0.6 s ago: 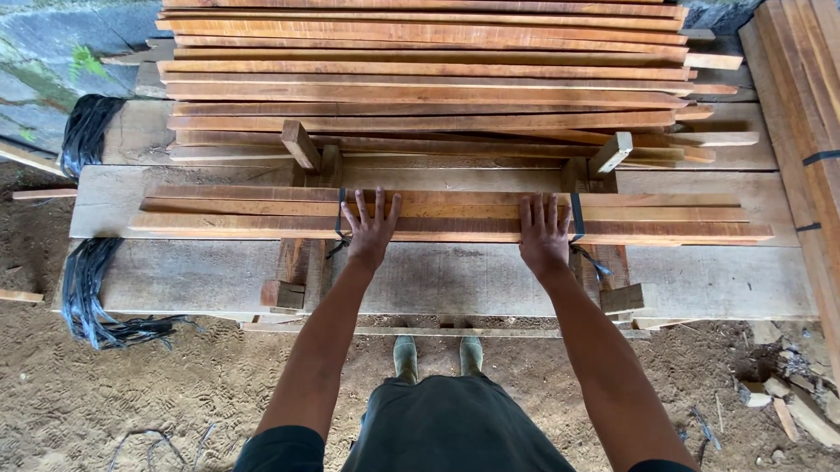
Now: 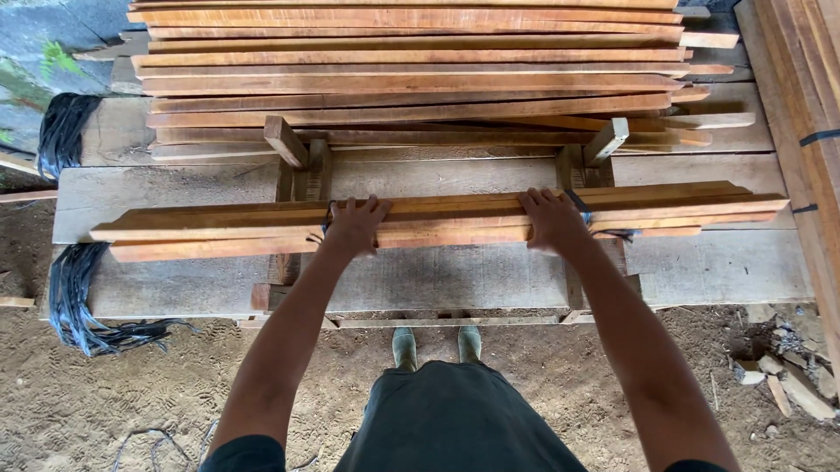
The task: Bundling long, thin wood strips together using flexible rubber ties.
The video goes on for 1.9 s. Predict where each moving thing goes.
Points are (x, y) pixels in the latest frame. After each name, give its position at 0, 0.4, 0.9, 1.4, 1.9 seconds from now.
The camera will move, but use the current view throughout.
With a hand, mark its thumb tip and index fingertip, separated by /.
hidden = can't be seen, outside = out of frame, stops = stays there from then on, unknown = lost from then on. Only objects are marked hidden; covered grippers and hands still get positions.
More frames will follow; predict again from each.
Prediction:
tied bundle of wood strips: (446, 220) (446, 203) stops
left hand: (373, 253)/(387, 203) (380, 231)/(377, 179) (381, 227)/(375, 187) (430, 223)/(437, 182) (389, 231)/(376, 191)
right hand: (532, 240)/(521, 198) (506, 223)/(516, 170) (496, 223)/(519, 185) (463, 225)/(462, 181) (516, 224)/(532, 185)

